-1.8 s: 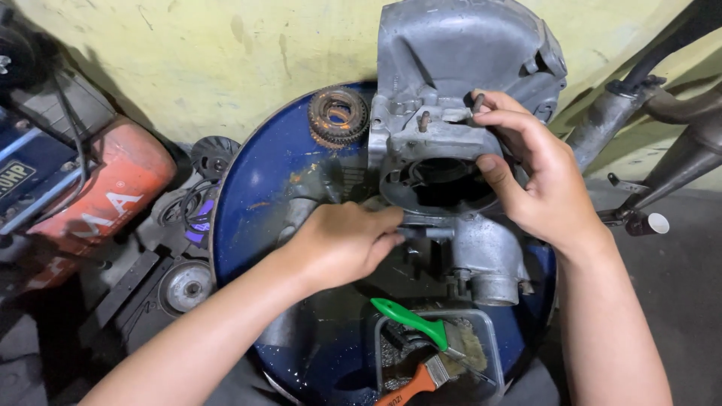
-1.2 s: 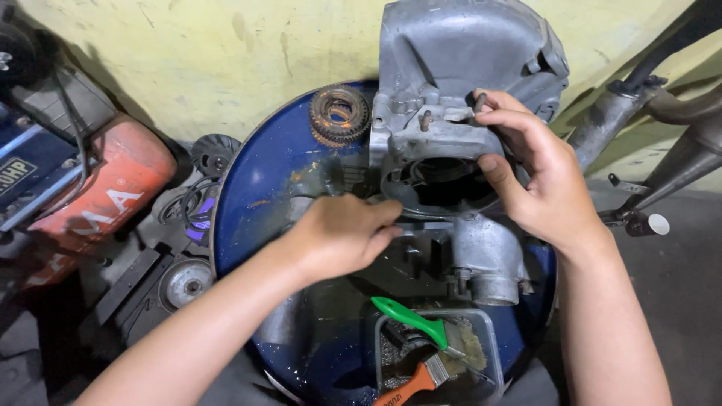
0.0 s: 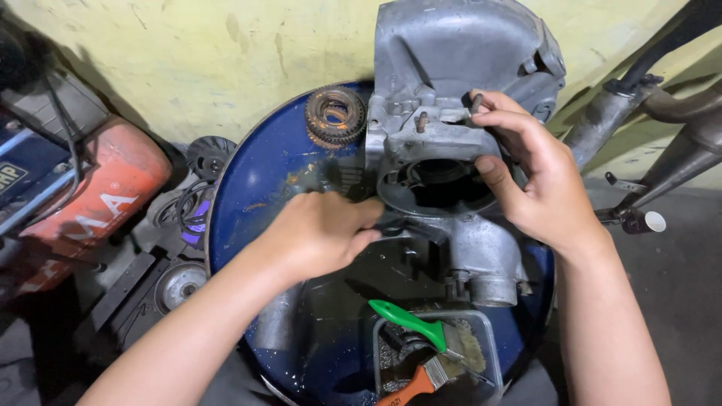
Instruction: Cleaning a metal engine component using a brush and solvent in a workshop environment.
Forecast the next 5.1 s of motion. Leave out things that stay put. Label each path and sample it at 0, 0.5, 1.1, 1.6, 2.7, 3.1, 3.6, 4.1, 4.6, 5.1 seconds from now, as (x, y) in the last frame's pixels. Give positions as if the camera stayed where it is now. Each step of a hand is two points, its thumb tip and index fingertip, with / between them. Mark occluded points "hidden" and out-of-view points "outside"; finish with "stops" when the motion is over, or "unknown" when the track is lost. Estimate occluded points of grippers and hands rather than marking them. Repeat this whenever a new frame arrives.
small dark wire brush: (400, 227) (414, 224) (409, 222) (396, 219) (413, 231) (383, 216) (408, 225) (405, 225) (393, 219) (386, 214)
left hand: (376, 235)/(363, 231) (395, 228)/(383, 224) (389, 224)/(371, 232) (377, 220)/(355, 225) (365, 231)/(382, 236) (365, 218)/(346, 219) (384, 228)/(369, 226) (384, 221)/(369, 222) (373, 218)/(357, 224) (369, 212)/(349, 217)

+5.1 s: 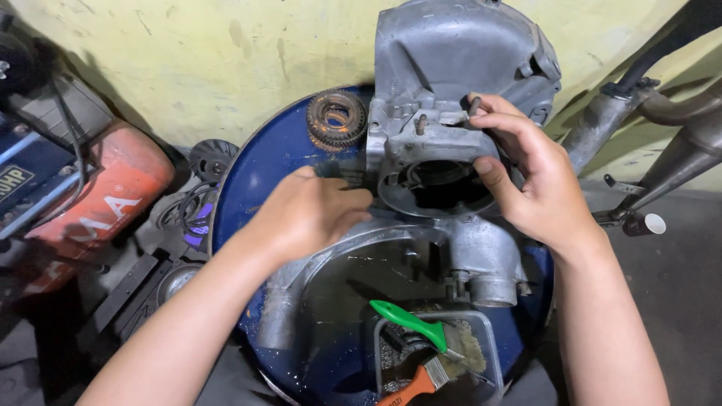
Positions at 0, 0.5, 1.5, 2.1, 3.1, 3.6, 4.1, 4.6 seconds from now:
small dark wire brush: (386, 214) (408, 225) (396, 221) (386, 216) (403, 223) (396, 220) (409, 226) (407, 226)
left hand: (369, 212)/(350, 217) (352, 213)/(367, 233) (379, 225)/(364, 233) (371, 210)/(355, 216) (383, 227)/(369, 237) (376, 219)/(359, 218) (386, 236)/(370, 230) (387, 234)/(370, 231)

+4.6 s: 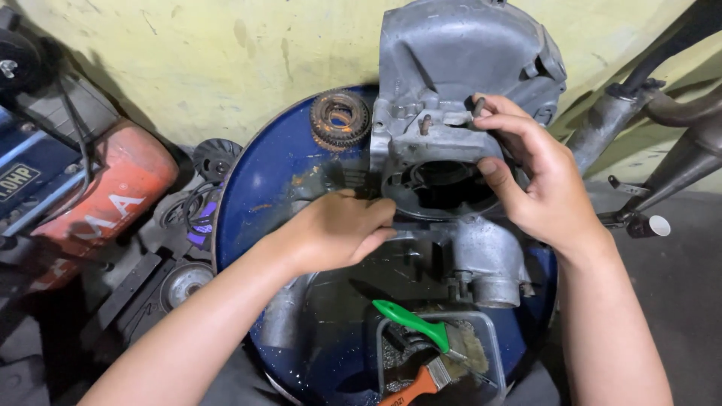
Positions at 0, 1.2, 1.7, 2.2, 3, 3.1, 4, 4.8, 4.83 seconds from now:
small dark wire brush: (411, 227) (408, 226) (402, 224) (404, 222) (409, 226) (414, 227) (377, 217) stops
left hand: (390, 235)/(374, 231) (389, 232)/(371, 228) (390, 230)/(371, 229) (386, 230)/(371, 225) (386, 235)/(372, 233) (390, 235)/(380, 225) (356, 223)/(345, 217) (362, 220)/(351, 211) (364, 220)/(352, 212)

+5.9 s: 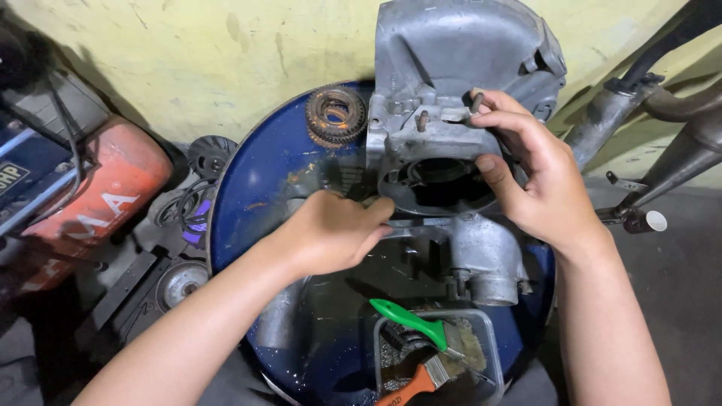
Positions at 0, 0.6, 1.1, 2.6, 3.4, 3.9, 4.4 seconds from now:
small dark wire brush: (406, 223) (405, 227) (403, 230) (374, 208) (407, 222) (402, 219) (412, 212)
left hand: (383, 231)/(370, 225) (383, 231)/(370, 224) (387, 229)/(359, 227) (356, 211)/(327, 210) (390, 232)/(373, 230) (384, 219)/(372, 225) (383, 216)/(404, 211)

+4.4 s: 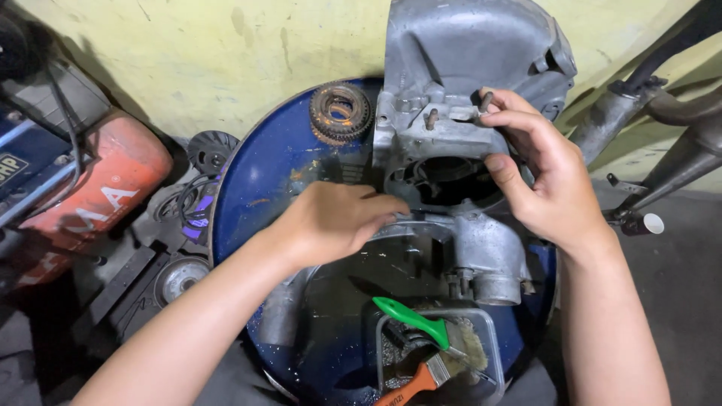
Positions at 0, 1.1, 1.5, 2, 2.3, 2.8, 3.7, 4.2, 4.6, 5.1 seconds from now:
small dark wire brush: (417, 211) (412, 229) (413, 236) (419, 239) (417, 235) (416, 235) (376, 239) (374, 236) (386, 236) (387, 238)
left hand: (388, 214)/(408, 210) (371, 232)/(372, 244) (393, 231)/(384, 235) (394, 224)/(399, 232) (408, 221)/(390, 229) (400, 218)/(388, 229) (339, 258)/(349, 266) (337, 263)/(349, 249) (347, 270)/(365, 252) (345, 267)/(354, 261)

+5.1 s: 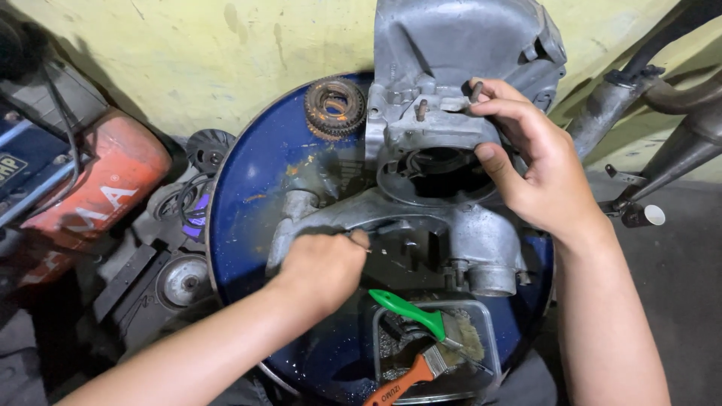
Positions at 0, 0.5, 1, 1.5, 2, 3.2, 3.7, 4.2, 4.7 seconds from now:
small dark wire brush: (381, 230) (371, 230) (369, 233) (351, 237) (357, 245) (372, 234) (364, 233) (362, 230) (396, 215)
left hand: (340, 260)/(349, 253) (339, 263)/(348, 253) (332, 269)/(370, 241) (332, 270)/(346, 251) (334, 281)/(356, 256) (343, 274)/(373, 244) (337, 276)/(369, 240) (334, 269)/(363, 239) (386, 227)/(360, 227)

